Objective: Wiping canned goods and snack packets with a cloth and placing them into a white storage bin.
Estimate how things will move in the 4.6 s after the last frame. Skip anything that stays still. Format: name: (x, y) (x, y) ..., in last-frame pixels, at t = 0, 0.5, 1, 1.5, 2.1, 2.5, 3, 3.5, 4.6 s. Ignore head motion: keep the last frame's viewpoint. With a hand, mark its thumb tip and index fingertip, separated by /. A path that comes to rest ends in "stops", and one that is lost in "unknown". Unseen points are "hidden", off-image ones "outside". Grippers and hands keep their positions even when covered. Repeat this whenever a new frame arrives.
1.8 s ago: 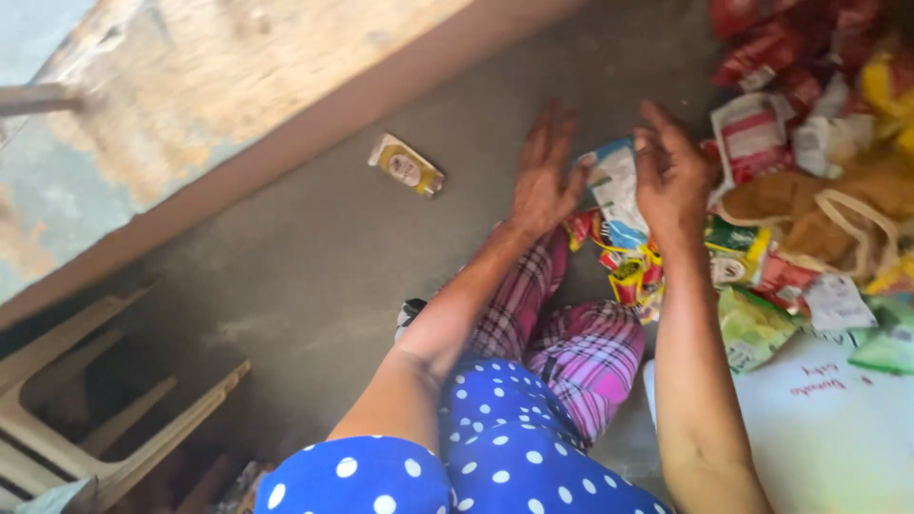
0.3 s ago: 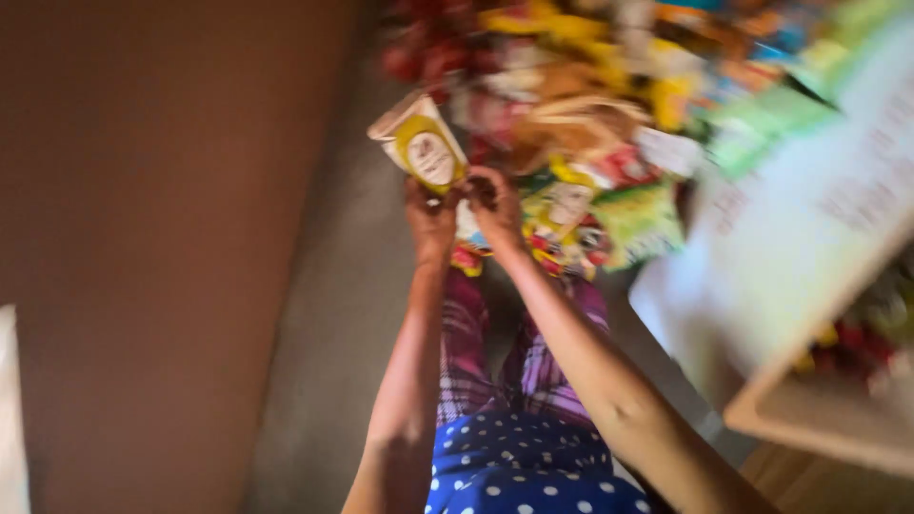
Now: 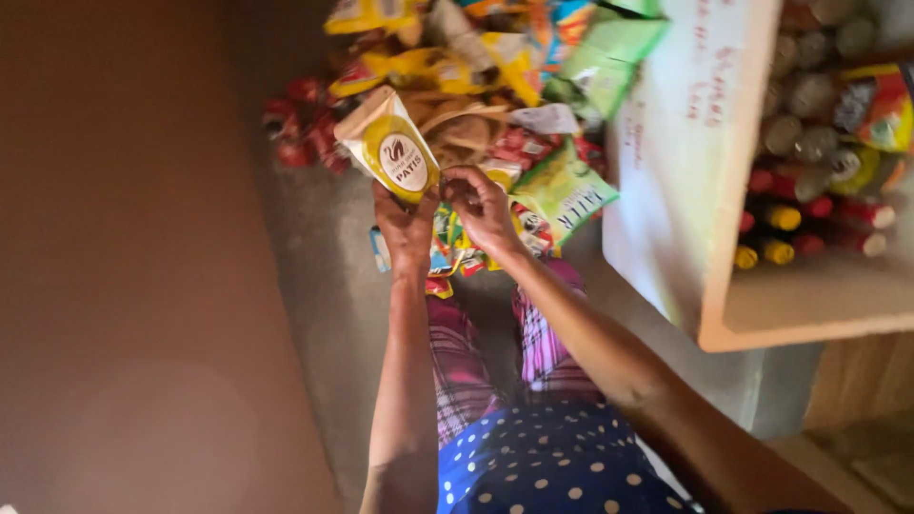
yellow patis fish sauce pouch: (393, 148) (463, 143) (536, 133) (622, 156) (558, 146) (618, 130) (557, 52) (623, 67) (675, 98)
orange-brown cloth: (464, 131) (467, 144) (534, 140) (612, 80) (583, 89) (525, 63) (543, 130) (538, 149) (560, 73)
left hand: (437, 182)/(406, 164) (464, 173)/(451, 154) (553, 194)/(548, 142) (579, 182)/(562, 145) (539, 163)/(524, 148) (579, 167)/(582, 119) (484, 41)/(493, 8) (569, 97)/(558, 59) (602, 92)/(580, 43)
right hand: (453, 193)/(447, 172) (468, 160)/(470, 118) (542, 173)/(555, 114) (726, 77)/(676, 40) (703, 78)/(669, 56) (626, 75)/(649, 20) (603, 178)/(594, 146) (611, 183)/(669, 125) (685, 131)/(789, 6)

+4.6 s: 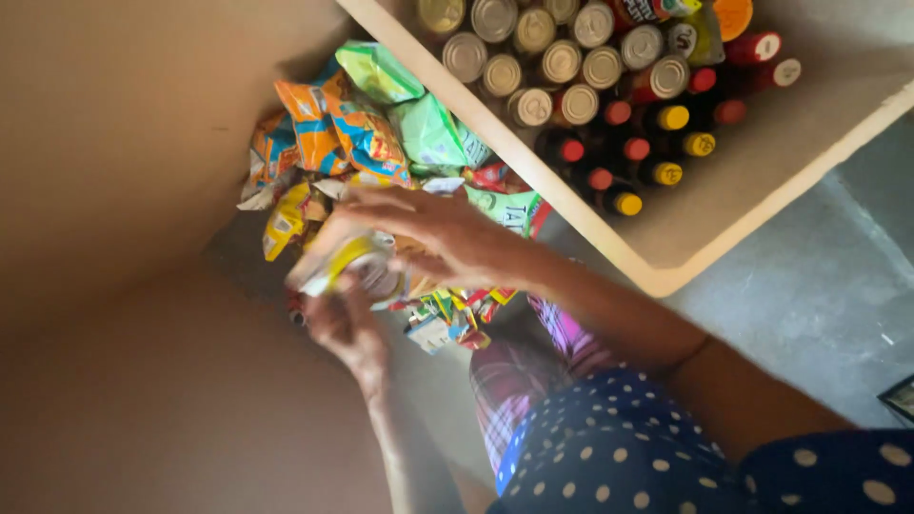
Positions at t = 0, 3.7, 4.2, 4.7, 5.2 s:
orange-brown cloth: (357, 228) (430, 241) stops
left hand: (331, 283)/(309, 260) outside outside (494, 35)/(452, 11) (376, 303)/(337, 294)

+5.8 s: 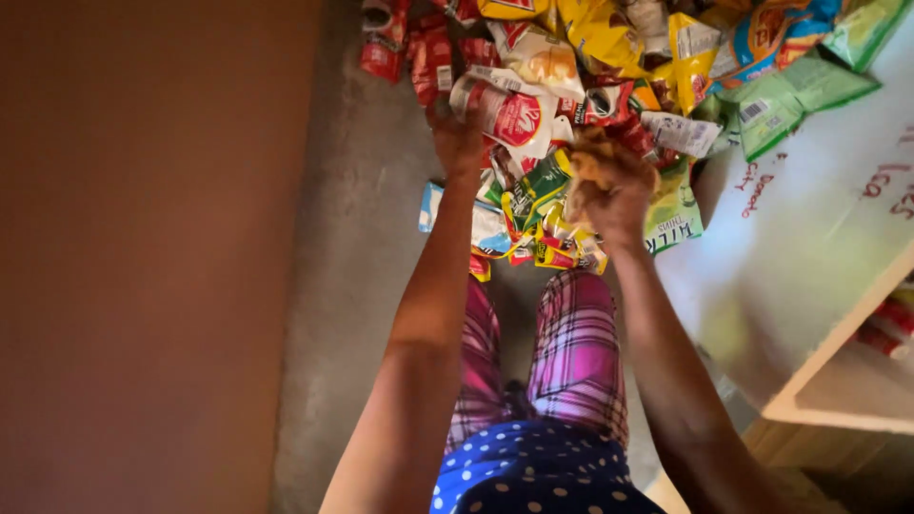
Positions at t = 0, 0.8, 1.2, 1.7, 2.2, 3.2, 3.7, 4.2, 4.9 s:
orange-brown cloth: (606, 178) (544, 114) (611, 178) (626, 218) (767, 166) (805, 148) (775, 128) (821, 97) (741, 103)
red and white soy sauce pouch: (506, 111) (491, 176) (547, 217) (599, 276) (725, 224) (744, 142) (733, 169) (714, 186) (701, 202)
left hand: (475, 102)/(443, 94) (489, 184)/(469, 170) (520, 229)/(511, 185) (601, 299)/(588, 248) (722, 257)/(716, 226) (743, 191)/(750, 123) (751, 215)/(756, 144) (723, 218)/(728, 163) (714, 234)/(730, 182)
right hand: (583, 175)/(581, 146) (564, 126)/(576, 108) (659, 186)/(653, 138) (646, 241)/(675, 216) (801, 187)/(840, 163) (907, 163)/(874, 105) (804, 123)/(838, 101) (827, 105)/(854, 90) (768, 97)/(800, 81)

